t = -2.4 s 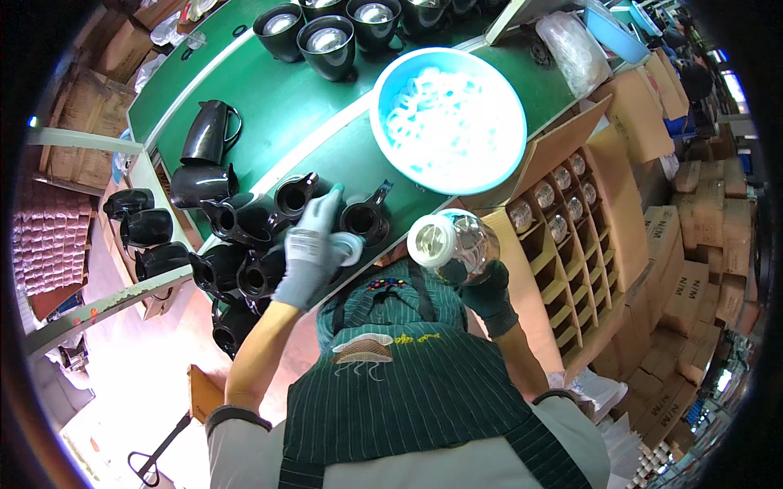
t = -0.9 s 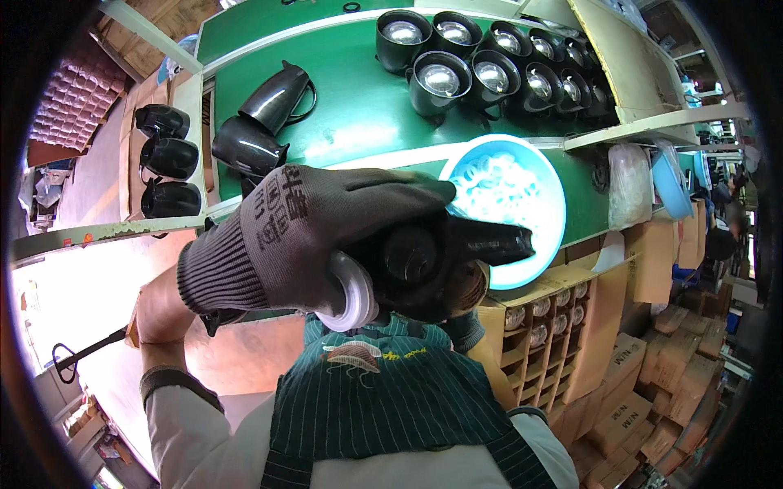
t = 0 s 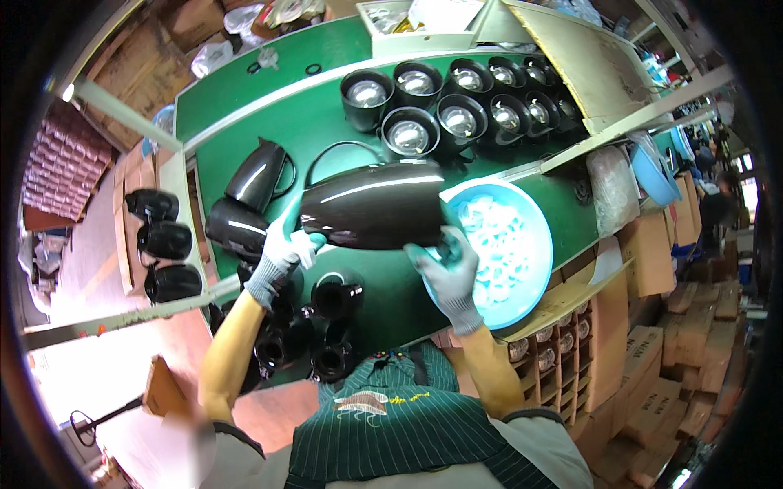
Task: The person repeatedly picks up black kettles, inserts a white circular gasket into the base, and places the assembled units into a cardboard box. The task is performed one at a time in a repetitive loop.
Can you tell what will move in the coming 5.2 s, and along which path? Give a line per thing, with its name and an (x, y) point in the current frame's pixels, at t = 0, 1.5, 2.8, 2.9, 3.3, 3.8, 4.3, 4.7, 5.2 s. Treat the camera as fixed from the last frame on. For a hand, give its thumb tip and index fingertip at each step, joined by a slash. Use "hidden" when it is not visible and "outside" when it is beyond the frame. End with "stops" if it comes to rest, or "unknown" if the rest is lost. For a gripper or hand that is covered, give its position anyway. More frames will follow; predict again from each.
black kettle shell: (371, 205) (360, 143) stops
black kettle shell: (258, 175) (258, 175) (258, 175) (258, 175) (258, 175) (258, 175) (271, 176) (256, 178) (356, 286)
silver glass liner: (517, 350) (516, 344) (467, 367) (460, 361) (440, 322) (398, 265) (393, 232) (396, 239) (387, 260)
white ring gasket: (311, 243) hidden (411, 346) (406, 349) (379, 310) (342, 258) (370, 223) (373, 222) hidden
white ring gasket: (308, 247) hidden (402, 346) (396, 351) (361, 339) (318, 308) (270, 168) (240, 180) (339, 353)
left hand: (316, 242)/(302, 192) (429, 419)/(446, 406) (407, 341)/(415, 315) (396, 343)/(407, 315) (362, 331)/(367, 299) (330, 295)/(329, 266) (274, 164)/(252, 143) (249, 174)/(233, 149) (360, 350)/(315, 259)
right hand: (410, 257)/(426, 231) (506, 351)/(518, 338) (491, 386)/(484, 340) (486, 382)/(479, 330) (466, 351)/(468, 294) (436, 295)/(433, 255) (440, 262)/(421, 246) (446, 265)/(417, 243) (406, 321)/(391, 284)

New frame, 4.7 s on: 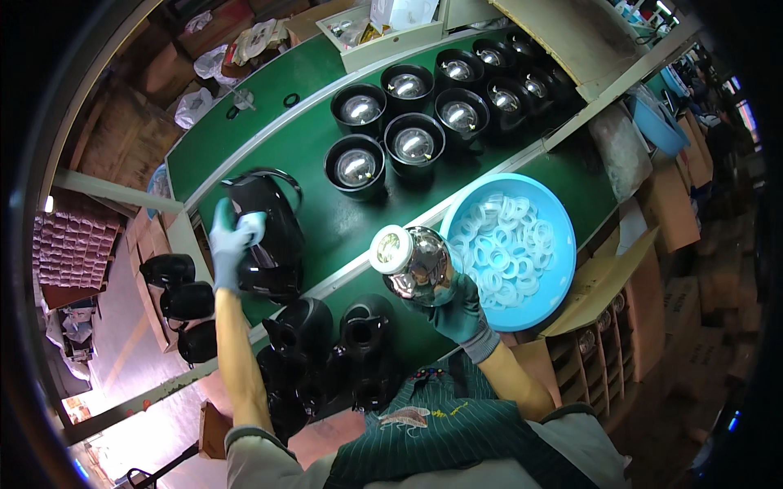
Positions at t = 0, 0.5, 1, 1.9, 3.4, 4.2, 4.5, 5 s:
black kettle shell: (267, 222) (381, 327) (419, 326) (310, 132) (327, 132) stops
black kettle shell: (272, 281) (272, 281) (272, 281) (272, 281) (272, 281) (272, 281) (272, 281) (276, 265)
silver glass liner: (416, 264) (410, 288) (404, 313) (307, 130) (326, 128) stops
silver glass liner: hidden hidden hidden hidden (594, 346) (528, 418) (471, 391) (415, 325)
white ring gasket: (252, 227) (375, 393) (388, 403) (383, 356) (468, 379) (458, 393) (416, 363) (395, 288)
left hand: (259, 221)/(237, 198) (395, 387)/(336, 308) (404, 412)/(367, 317) (383, 359)/(388, 330) (451, 395)/(470, 377) (445, 389)/(453, 362) (401, 386)/(404, 346) (301, 278)/(303, 240)
right hand: (471, 280)/(439, 261) (439, 346)/(419, 309) (468, 330)/(458, 299) (313, 149)/(312, 136) (574, 338)/(597, 336) (531, 396)/(513, 358) (499, 372)/(477, 344) (474, 312)/(436, 290)

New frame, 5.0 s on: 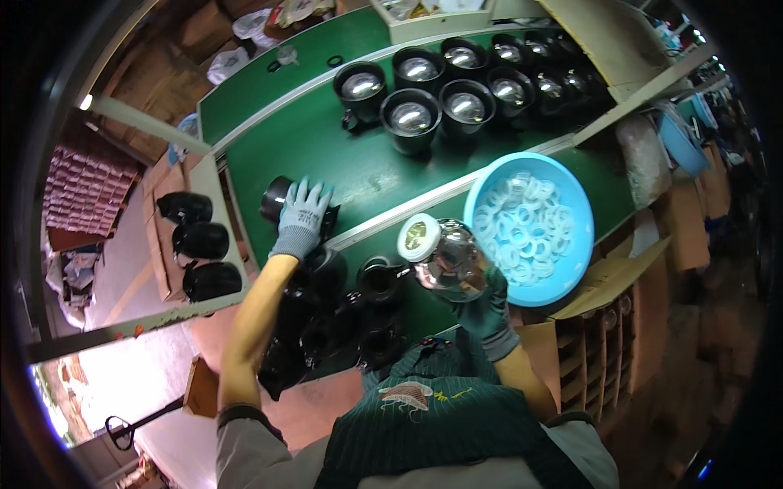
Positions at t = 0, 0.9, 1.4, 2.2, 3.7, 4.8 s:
black kettle shell: (297, 208) (439, 292) (457, 257) (362, 139) (379, 136) (379, 136)
silver glass liner: (445, 258) (427, 284) (418, 236) (361, 138) (375, 135) (375, 135)
silver glass liner: (592, 307) (592, 307) (592, 307) (592, 307) (592, 307) (481, 341)
white ring gasket: (418, 237) (431, 281) hidden hidden hidden hidden
white ring gasket: hidden hidden hidden hidden (488, 266) (439, 333)
left hand: (321, 225)/(329, 186) (417, 357)/(406, 247) (417, 308)/(399, 232) (363, 280)/(363, 252) (477, 286)/(477, 267) (428, 366)/(435, 341)
right hand: (496, 268)/(458, 247) (468, 285)/(438, 261) (502, 299)/(500, 273) (364, 159)/(358, 149) (586, 309)/(618, 311) (527, 362)/(485, 329)

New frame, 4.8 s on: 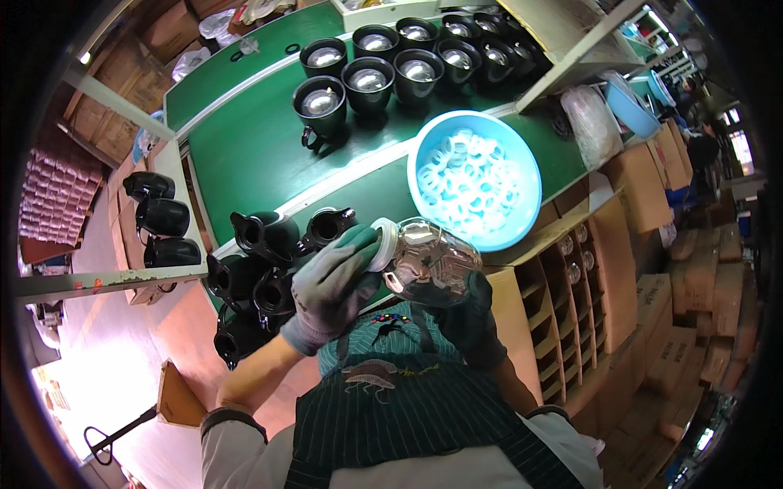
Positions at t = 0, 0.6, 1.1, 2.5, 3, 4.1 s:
black kettle shell: (328, 230) (331, 229) (303, 189) (237, 91) (277, 75) (330, 75)
silver glass liner: (431, 262) (428, 221) (399, 209) hidden (276, 75) (330, 70)
white ring gasket: (383, 244) (403, 207) hidden hidden hidden hidden
left hand: (375, 281)/(377, 244) (340, 255)/(320, 194) (323, 263)/(280, 143) (219, 134)/(204, 132) (259, 213)/(253, 194) (445, 190)/(451, 185)
right hand: (481, 270)/(433, 251) (475, 220)/(431, 216) (409, 242)/(388, 224) (289, 116)/(293, 93) (279, 94)/(281, 85) (567, 274)/(579, 277)

